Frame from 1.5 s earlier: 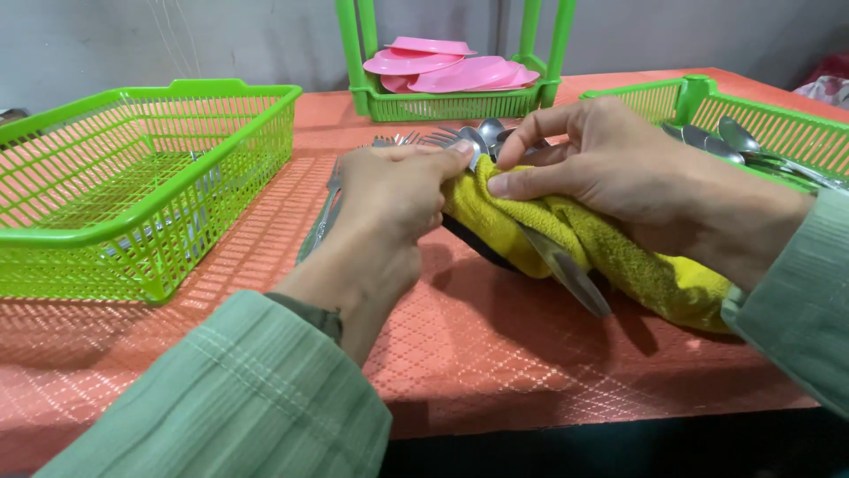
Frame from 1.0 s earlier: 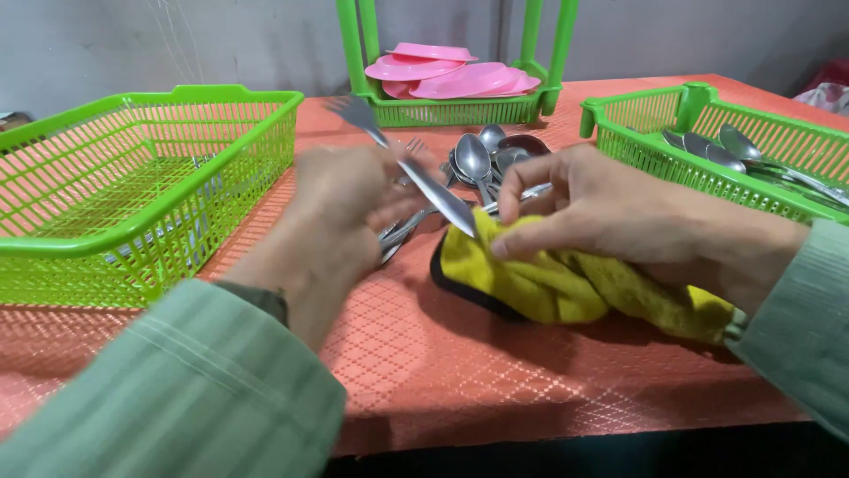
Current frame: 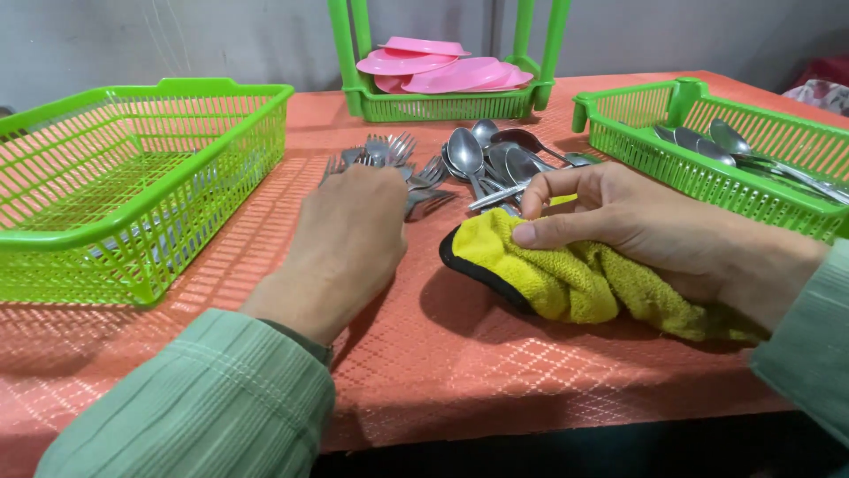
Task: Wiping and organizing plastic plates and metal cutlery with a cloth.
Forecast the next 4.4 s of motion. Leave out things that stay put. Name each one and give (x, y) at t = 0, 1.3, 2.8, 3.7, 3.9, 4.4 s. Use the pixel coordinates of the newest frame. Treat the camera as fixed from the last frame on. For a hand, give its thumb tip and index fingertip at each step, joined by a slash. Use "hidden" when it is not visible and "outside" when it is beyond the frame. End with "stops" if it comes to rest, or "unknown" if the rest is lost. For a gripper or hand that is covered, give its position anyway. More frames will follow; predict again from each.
yellow cloth with black trim: (584, 279) (583, 244) (578, 299) (586, 278) (579, 272) (584, 230)
metal fork: hidden (472, 195) (267, 109) hidden hidden hidden
metal fork: hidden (333, 282) (333, 282) (348, 239) (407, 219) (451, 258)
left hand: (396, 217)/(387, 213) (464, 210)/(476, 212) (275, 59)/(279, 69) (380, 211)/(388, 207) (395, 211)/(397, 210) (467, 220)/(484, 230)
right hand: (519, 238)/(538, 235) (507, 152)/(513, 131) (512, 269)/(556, 244) (528, 231)/(545, 224) (519, 220)/(525, 213) (523, 151)/(520, 125)

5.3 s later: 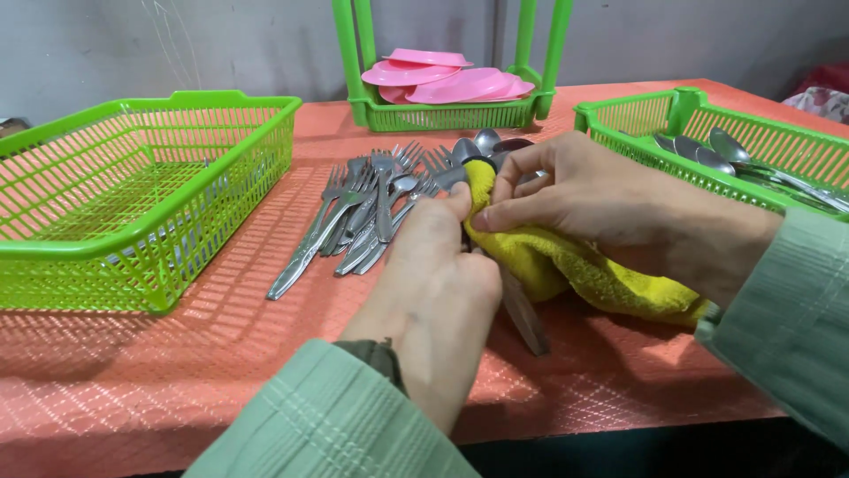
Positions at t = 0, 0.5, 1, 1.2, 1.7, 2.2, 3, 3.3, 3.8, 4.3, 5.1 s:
yellow cloth with black trim: (577, 266) (582, 306) (584, 303) (582, 300) (582, 294) (563, 228) (591, 240) (571, 250) (558, 252) (571, 286) (570, 287)
metal fork: (488, 252) (358, 183) (130, 182) hidden hidden hidden hidden hidden hidden hidden hidden
metal fork: (318, 240) (318, 240) (318, 240) (318, 240) (326, 245) (424, 236) (440, 233) (482, 209) (449, 186) (239, 90) hidden
left hand: (451, 176)/(465, 173) (310, 111)/(323, 118) (180, 120)/(162, 115) (302, 158)/(292, 148) (335, 218)/(311, 214) (436, 190)/(445, 204) (464, 200)/(469, 198) (457, 185)/(449, 176) (407, 143)/(406, 153) (257, 95)/(257, 99) (481, 202)/(474, 200)
right hand: (483, 223)/(493, 219) (533, 290)/(581, 240) (538, 290)/(589, 259) (538, 286)/(585, 260) (535, 283)/(572, 261) (508, 158)/(504, 145) (524, 140)/(520, 136) (478, 167)/(478, 167) (480, 198)/(481, 182) (504, 260)/(509, 247) (534, 255)/(527, 246)

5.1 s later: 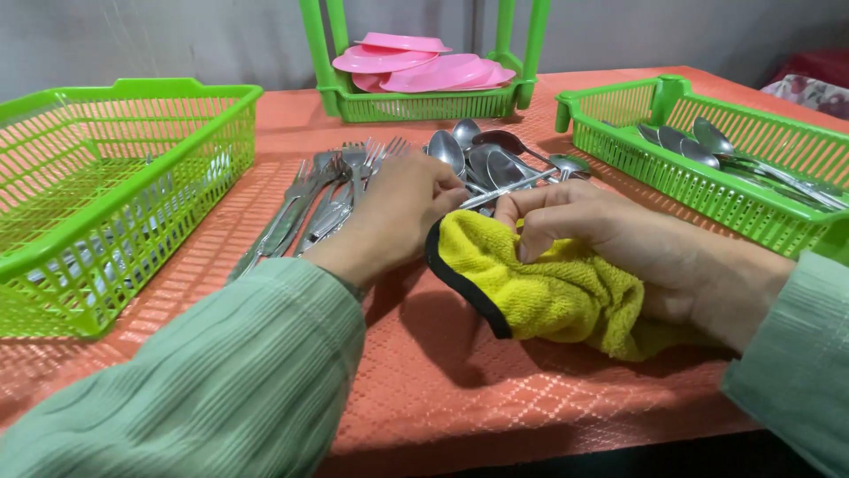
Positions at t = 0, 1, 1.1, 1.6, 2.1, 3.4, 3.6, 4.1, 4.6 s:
yellow cloth with black trim: (557, 292) (565, 262) (589, 223) (551, 230) (539, 249) (528, 249) (542, 243) (540, 259) (665, 255)
metal spoon: (517, 185) (430, 161) (416, 165) (426, 239) (411, 226) (439, 201) (477, 207) (471, 235) (447, 184)
left hand: (463, 199)/(455, 196) (385, 166)/(391, 197) (374, 172)/(390, 212) (425, 230)/(442, 258) (410, 239)/(428, 263) (458, 210)/(462, 190) (445, 188)/(453, 199) (402, 170)/(406, 202) (388, 149)/(401, 168)
right hand: (519, 259)/(511, 248) (524, 197)/(501, 196) (544, 154)/(516, 165) (486, 142)/(489, 138) (460, 191)/(448, 168) (455, 172)/(442, 184) (471, 164)/(466, 168) (461, 202)/(440, 201) (594, 190)/(582, 189)

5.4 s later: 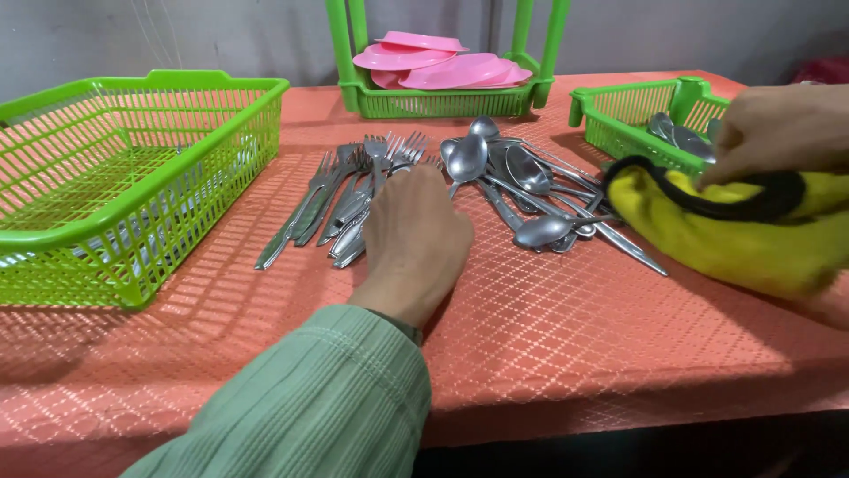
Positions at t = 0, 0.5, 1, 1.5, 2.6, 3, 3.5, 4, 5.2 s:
yellow cloth with black trim: (730, 232) (675, 219) (654, 231) (603, 195) (567, 232) (640, 274) (708, 242) (749, 223) (586, 229)
metal spoon: (452, 191) (435, 199) (444, 203) (443, 157) (512, 183) (485, 163) hidden hidden hidden
left hand: (446, 210)/(437, 204) (432, 208)/(424, 199) (440, 199)/(441, 208) (435, 165)/(453, 168) (471, 131)/(478, 157) (425, 136)/(426, 142) (478, 152)/(480, 154) (398, 181)/(373, 180) (451, 204)/(447, 212)
right hand: (707, 189)/(744, 177) (590, 175)/(581, 137) (556, 168)/(554, 140) (539, 100)/(537, 70) (515, 152)/(511, 148) (580, 193)/(572, 191) unknown

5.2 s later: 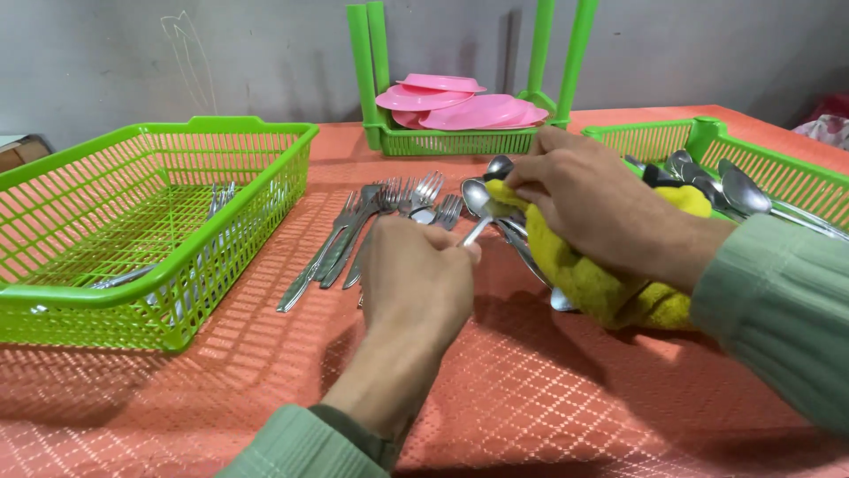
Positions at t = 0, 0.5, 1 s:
yellow cloth with black trim: (604, 276) (580, 281) (580, 299)
metal fork: (474, 234) (497, 224) (469, 225)
left hand: (469, 251)/(465, 259) (513, 226)/(511, 218) (437, 184)/(441, 199)
right hand: (523, 187)/(517, 180) (505, 193)/(500, 191) (499, 237)/(502, 223)

